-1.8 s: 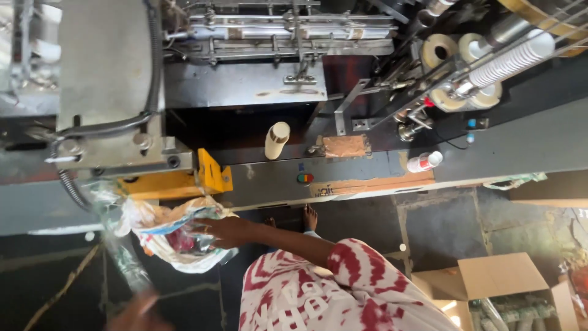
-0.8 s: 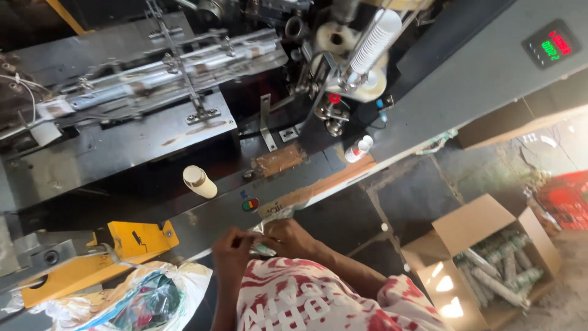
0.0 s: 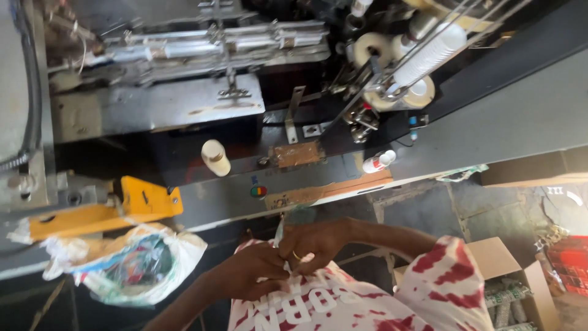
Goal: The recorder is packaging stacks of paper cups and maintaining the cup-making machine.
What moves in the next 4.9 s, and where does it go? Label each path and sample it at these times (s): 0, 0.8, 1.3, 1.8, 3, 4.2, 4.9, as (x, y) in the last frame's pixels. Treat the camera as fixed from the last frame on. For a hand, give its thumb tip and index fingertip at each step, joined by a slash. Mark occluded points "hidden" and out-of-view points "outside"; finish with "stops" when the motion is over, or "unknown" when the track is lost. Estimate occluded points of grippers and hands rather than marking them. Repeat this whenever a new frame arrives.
clear plastic sleeve with green print: (287, 241) (213, 179) (223, 214) (246, 210) (258, 228) (273, 221) (312, 240)
stack of paper cups: (216, 157) (216, 157) (230, 216) (251, 228) (263, 232) (274, 230) (304, 246)
left hand: (281, 290)/(283, 282) (201, 152)/(200, 153) (216, 167)/(217, 168) (265, 193)/(262, 191) (257, 227)/(263, 222) (273, 222)/(274, 220) (300, 219)/(301, 217)
right hand: (301, 276)/(304, 265) (229, 136)/(227, 139) (233, 187)/(235, 193) (249, 162)/(250, 161) (262, 205)/(260, 198) (278, 221)/(276, 213) (301, 228)/(304, 217)

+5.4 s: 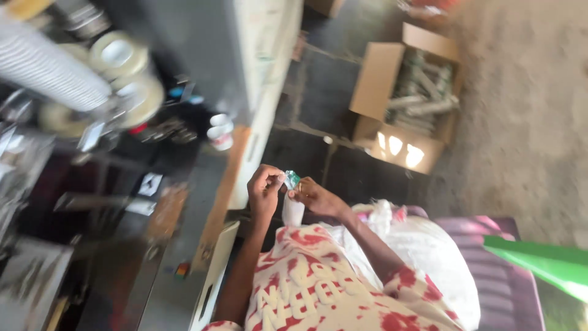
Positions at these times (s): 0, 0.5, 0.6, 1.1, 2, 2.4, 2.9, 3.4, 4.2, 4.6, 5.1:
clear plastic sleeve with green print: (293, 200) (362, 146) (376, 136) (433, 108) (444, 104) stops
stack of paper cups: (293, 210) (362, 146) (376, 136) (433, 108) (444, 104) stops
pair of wrapped cup stacks: hidden hidden hidden (434, 52) (428, 73) (426, 71) (427, 40) (418, 34) (440, 39) (440, 68) (442, 80)
pair of green-printed wrapped cup stacks: hidden hidden hidden (462, 58) (451, 75) (452, 81) (440, 68) (428, 69) stops
left hand: (283, 172)/(279, 173) (393, 162)/(391, 161) (401, 160)/(400, 159) (403, 83)/(404, 82) (414, 83)/(429, 80) (404, 81)/(417, 77) (406, 56)/(407, 38) (404, 51)/(401, 35) (429, 49)/(430, 43) (429, 75)/(431, 63) (432, 80)/(444, 82)
right hand: (292, 192)/(286, 192) (380, 146)/(373, 146) (376, 143)/(378, 138) (425, 109)/(423, 119) (430, 92)/(454, 89) (434, 97)/(456, 96) (424, 67)/(440, 76) (384, 70)/(384, 67) (433, 64)/(429, 63) (427, 91)/(425, 103) (419, 97)/(418, 100)

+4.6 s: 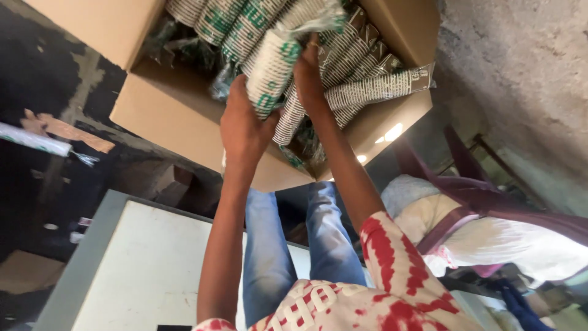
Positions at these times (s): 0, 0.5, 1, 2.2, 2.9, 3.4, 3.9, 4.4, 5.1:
clear plastic sleeve with green print: (379, 89) (379, 89) (379, 89) (334, 82) (339, 97) (337, 85) stops
stack of paper cups: (379, 89) (379, 89) (379, 89) (334, 82) (339, 97) (337, 85) stops
pair of wrapped cup stacks: (273, 69) (320, 114) (286, 44) (284, 52) stops
wrapped cup stack: (292, 112) (292, 112) (300, 94) (321, 74) stops
wrapped cup stack with twisted end: (35, 141) (35, 141) (35, 141) (35, 141) (35, 141) (35, 141) (35, 141) (41, 135) (87, 144)
left hand: (281, 109)/(241, 75) (306, 131)/(325, 98) (269, 94)/(273, 73) (237, 90)/(227, 90) (276, 129)/(276, 130) (199, 234)/(197, 229) (85, 161)/(83, 163) (89, 137)/(79, 137) (92, 163)/(93, 159)
right hand: (294, 45)/(311, 24) (309, 114)/(309, 96) (297, 110)/(319, 88) (324, 87)/(313, 71) (330, 98)/(371, 78) (248, 154)/(249, 128) (232, 128)/(241, 121) (233, 124)/(240, 116) (218, 127)/(228, 117)

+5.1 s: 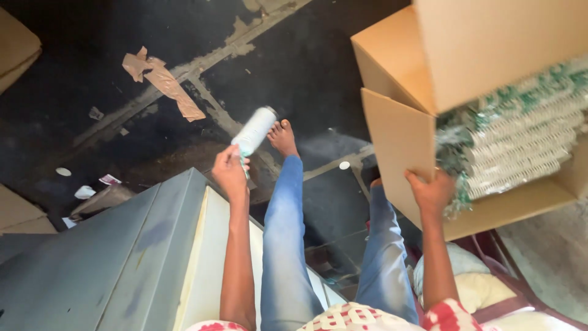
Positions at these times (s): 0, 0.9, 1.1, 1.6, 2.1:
wrapped cup stack with twisted end: (254, 131) (542, 220) (550, 201) (531, 195) (531, 195)
left hand: (236, 150)/(237, 145) (483, 299)/(489, 285) (477, 227)/(466, 208) (459, 186)/(434, 169) (373, 286)/(360, 279)
right hand: (406, 171)/(420, 166) (536, 221)/(549, 211) (536, 214)/(535, 195) (486, 245)/(480, 237) (444, 295)/(431, 294)

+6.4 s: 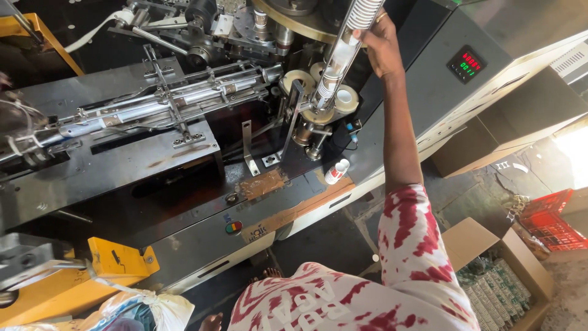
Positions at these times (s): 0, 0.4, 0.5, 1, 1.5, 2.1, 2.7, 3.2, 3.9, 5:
stack of brown-patterned paper cups: (364, 14) (355, 16) (353, 16) (295, 220) (190, 235) stops
clear plastic sleeve with green print: hidden hidden hidden hidden hidden hidden (242, 268) (264, 218) (243, 239) (278, 266)
right hand: (354, 33)/(358, 7) outside (345, 64)/(336, 36) (310, 182)/(299, 174) (220, 232)/(218, 225) (272, 223)/(272, 223) (246, 249)/(243, 249) (275, 200)/(278, 210) (277, 230)/(279, 220) (272, 249)/(272, 250)

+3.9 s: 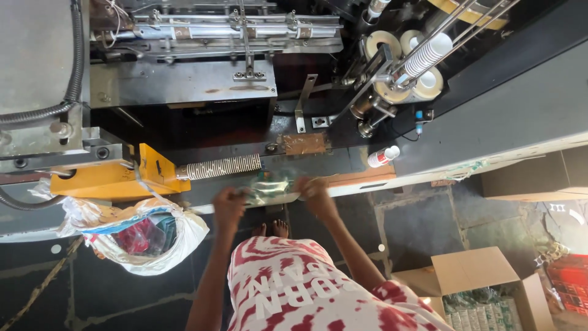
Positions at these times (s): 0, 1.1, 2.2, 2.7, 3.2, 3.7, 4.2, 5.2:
stack of brown-patterned paper cups: (221, 167) (221, 167) (219, 168) (283, 199) (286, 210) (279, 208) (276, 199) (278, 181)
clear plastic sleeve with green print: (270, 188) (298, 227) (218, 206) (254, 196) (262, 180) (258, 186) (261, 180) (272, 183)
left hand: (249, 192)/(244, 199) (289, 207)/(287, 208) (188, 172)/(183, 161) (249, 179)/(253, 159) (262, 194)/(269, 180) (266, 214)/(275, 195) (269, 215)/(278, 195) (281, 228)/(297, 210)
right hand: (304, 191)/(309, 183) (297, 209)/(297, 210) (240, 183)/(242, 163) (273, 176)/(270, 171) (273, 187)/(266, 186) (274, 215)/(269, 208) (280, 205)/(272, 194) (279, 162)/(271, 148)

